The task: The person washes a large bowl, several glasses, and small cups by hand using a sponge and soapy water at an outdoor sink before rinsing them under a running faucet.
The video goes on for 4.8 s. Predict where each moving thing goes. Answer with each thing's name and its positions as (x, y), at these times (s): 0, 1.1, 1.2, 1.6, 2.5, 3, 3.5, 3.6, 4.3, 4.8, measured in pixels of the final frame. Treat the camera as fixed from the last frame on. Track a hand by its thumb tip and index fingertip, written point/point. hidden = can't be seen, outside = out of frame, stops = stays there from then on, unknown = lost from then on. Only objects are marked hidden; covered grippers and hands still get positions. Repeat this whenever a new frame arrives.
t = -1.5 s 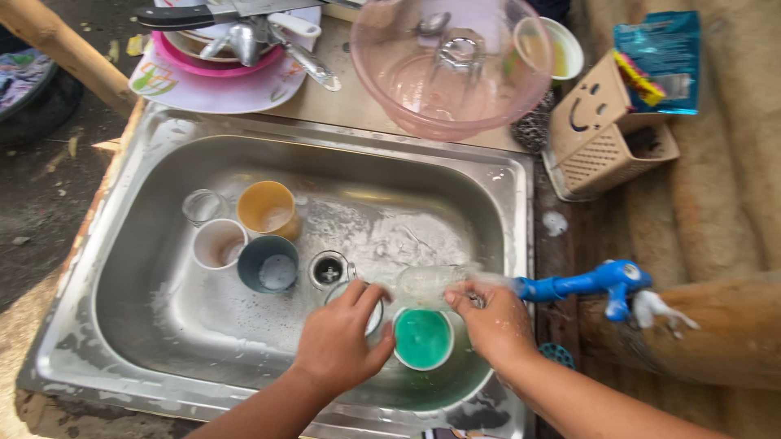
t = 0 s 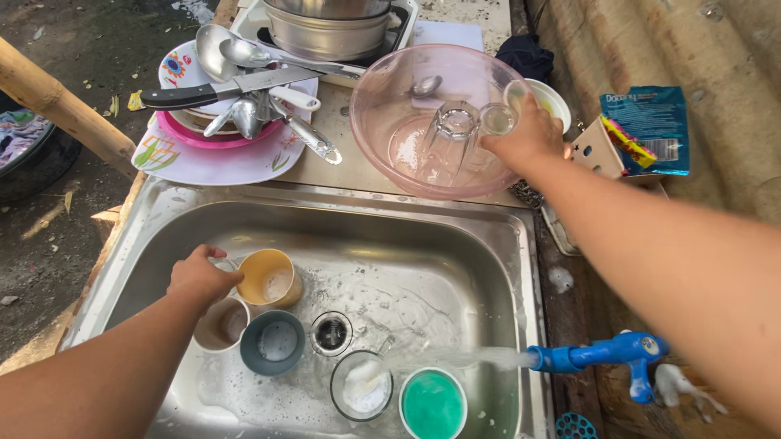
clear drinking glass: (223, 267) (473, 380) (473, 378) (473, 372) (463, 354) (491, 357) (493, 350) (496, 343) (489, 353) (448, 294)
left hand: (241, 281)/(219, 256) (464, 343)/(468, 317) (456, 337)/(461, 321) (463, 315)/(473, 317) (420, 331)/(418, 328) (468, 300)/(475, 301) (483, 392)/(476, 309) (492, 377)/(477, 304) (503, 377)/(472, 317) (387, 266)/(409, 270)
right hand: (484, 141)/(533, 91) (464, 354)/(477, 354) (464, 356)/(473, 353) (500, 329)/(455, 363) (486, 342)/(478, 344) (519, 358)/(502, 372) (507, 331)/(487, 345) (505, 330)/(483, 342) (512, 367)/(493, 385) (451, 324)/(463, 264)

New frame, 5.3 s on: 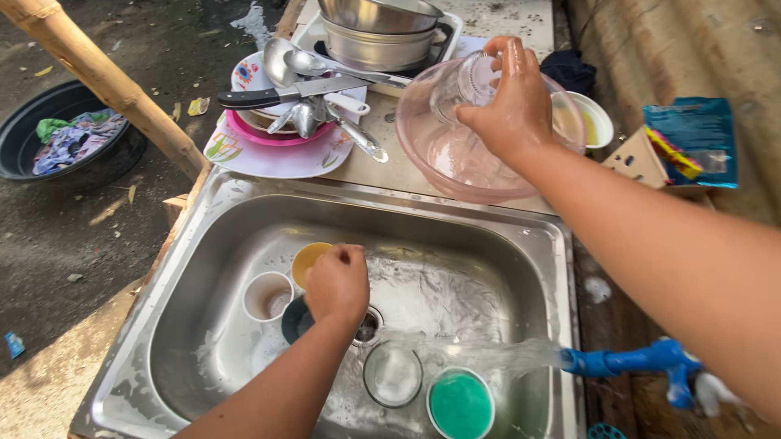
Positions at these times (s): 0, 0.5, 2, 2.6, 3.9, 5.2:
clear drinking glass: (464, 88) (446, 147) (454, 138) stops
yellow plastic cup: (312, 262) (320, 268) (498, 349) (459, 366) (499, 336) (473, 256)
dark teal plastic cup: (295, 321) (295, 321) (295, 321) (295, 321) (295, 321) (312, 329)
left hand: (353, 258)/(354, 254) (327, 286)/(330, 282) (531, 358)/(493, 297) (390, 327)/(393, 334) (490, 307)/(476, 319) (312, 336)/(283, 308)
right hand: (459, 116)/(488, 56) (441, 151)/(450, 114) (518, 365)/(494, 368) (491, 368)/(492, 359) (517, 362)/(514, 356) (524, 259)/(510, 253)

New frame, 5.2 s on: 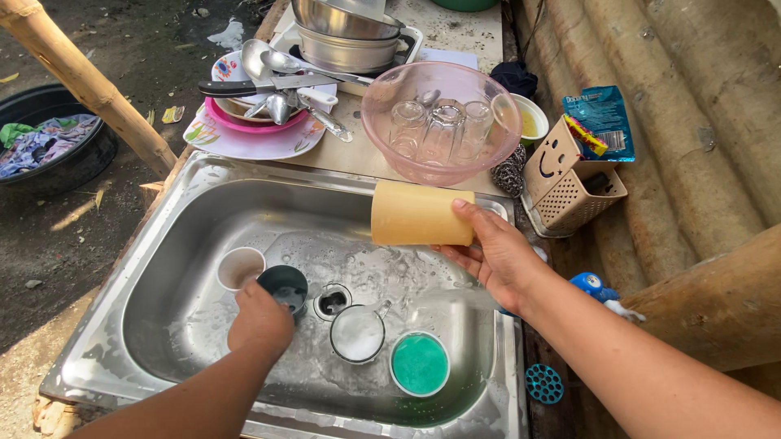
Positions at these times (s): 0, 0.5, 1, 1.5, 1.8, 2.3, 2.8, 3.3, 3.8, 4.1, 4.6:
yellow plastic cup: (422, 215) (463, 160) (472, 46) (430, 105) (437, 101) stops
dark teal plastic cup: (283, 291) (291, 284) (350, 206) (366, 220) (392, 250) (429, 303) (448, 303) (455, 327) (422, 320) (438, 300) (430, 295)
left hand: (284, 303)/(255, 279) (292, 302)/(263, 287) (337, 219)/(322, 209) (362, 232)/(345, 218) (382, 256)/(372, 240) (406, 277)/(407, 279) (425, 272)/(426, 269) (446, 297)/(428, 268) (429, 280)/(416, 289) (377, 278)/(380, 287) (414, 260)/(409, 268)
right hand: (458, 206)/(452, 210) (497, 170)/(443, 185) (482, 36)/(511, 24) (433, 78)/(451, 65) (422, 264)/(413, 233) (466, 303)/(462, 307) (475, 334)/(454, 336) (473, 314)/(457, 335) (454, 314)/(457, 324) (467, 305)/(460, 306) (462, 295)/(451, 299)

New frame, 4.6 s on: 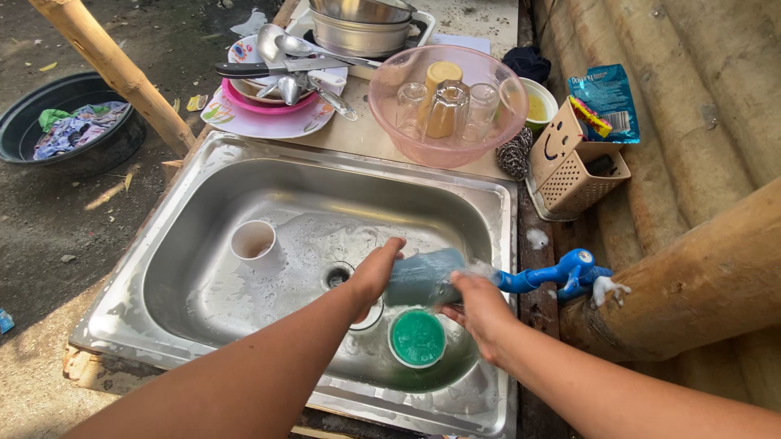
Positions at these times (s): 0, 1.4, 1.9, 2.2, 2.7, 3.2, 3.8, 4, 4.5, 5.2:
dark teal plastic cup: (426, 278) (458, 29) (442, 83) stops
white plastic cup: (256, 245) (246, 252) (264, 266) (322, 218) (433, 278) (476, 295) (435, 308) (440, 281) (418, 316) (327, 319)
left hand: (408, 241)/(406, 252) (288, 243)/(266, 234) (269, 279)/(266, 279) (320, 247)/(321, 239) (415, 288)/(426, 283) (483, 310)/(488, 259) (411, 330)/(400, 339) (396, 306)/(391, 305) (428, 363)/(406, 282) (311, 289)/(338, 301)
right hand: (456, 277)/(447, 283) (456, 50)/outside (453, 59)/(472, 25) (377, 257)/(362, 219) (431, 309)/(438, 286) (481, 313)/(464, 315) (458, 288)/(450, 301) (447, 280)/(441, 288) (421, 282)/(409, 290) (411, 360)/(400, 316)

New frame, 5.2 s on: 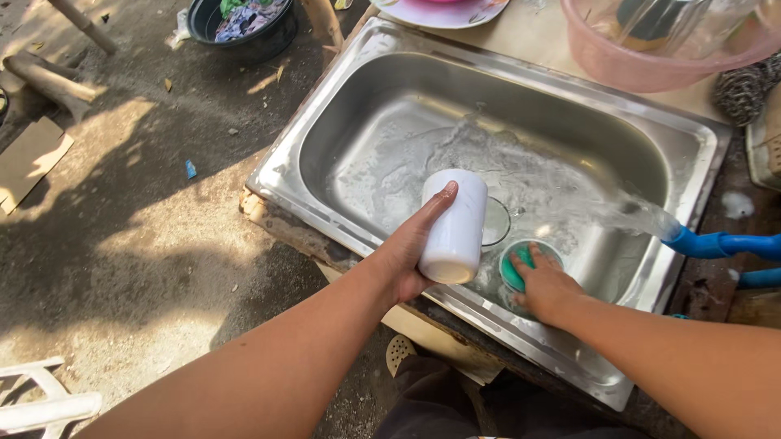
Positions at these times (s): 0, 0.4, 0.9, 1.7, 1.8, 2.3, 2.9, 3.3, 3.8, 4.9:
white plastic cup: (453, 226) (454, 231) (475, 217) (515, 210) (528, 236) (483, 203) (439, 180) (431, 173) (431, 176) (407, 154)
green sponge: (517, 265) (515, 283) (502, 184) (575, 124) (571, 136) (479, 198) (452, 187) (428, 185) (431, 174) (517, 213)
left hand: (451, 187)/(463, 212) (443, 183)/(464, 215) (451, 172)/(484, 193) (538, 178)/(556, 192) (566, 205)/(563, 202) (541, 195)/(527, 188) (419, 139)/(458, 159) (413, 121)/(449, 137) (404, 135)/(434, 151) (413, 116)/(404, 135)
right hand: (513, 297)/(510, 252) (517, 302)/(519, 281) (481, 192)/(500, 152) (563, 114)/(544, 153) (561, 113)/(544, 152) (492, 183)/(491, 162) (473, 151)/(452, 165) (420, 175)/(404, 175) (468, 191)/(446, 179) (515, 222)/(529, 199)

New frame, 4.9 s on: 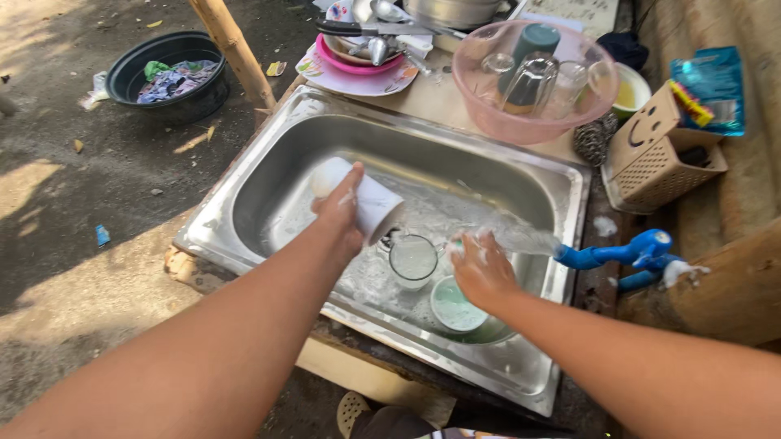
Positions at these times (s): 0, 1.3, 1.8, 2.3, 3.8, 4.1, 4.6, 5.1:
white plastic cup: (359, 200) (482, 227) (480, 253) (485, 236) (492, 243) (497, 243) (473, 271) (474, 267)
left hand: (363, 168)/(355, 185) (510, 289)/(512, 262) (491, 228)/(480, 255) (481, 249)/(462, 233) (503, 285)/(492, 227) (487, 273)/(502, 211) (500, 284)/(485, 269) (460, 240)/(439, 239)
right hand: (454, 255)/(464, 236) (519, 261)/(492, 268) (516, 244)/(495, 252) (495, 203)/(499, 208) (486, 226)/(490, 239) (489, 223)/(485, 237) (488, 253)/(479, 263) (496, 250)/(488, 259)

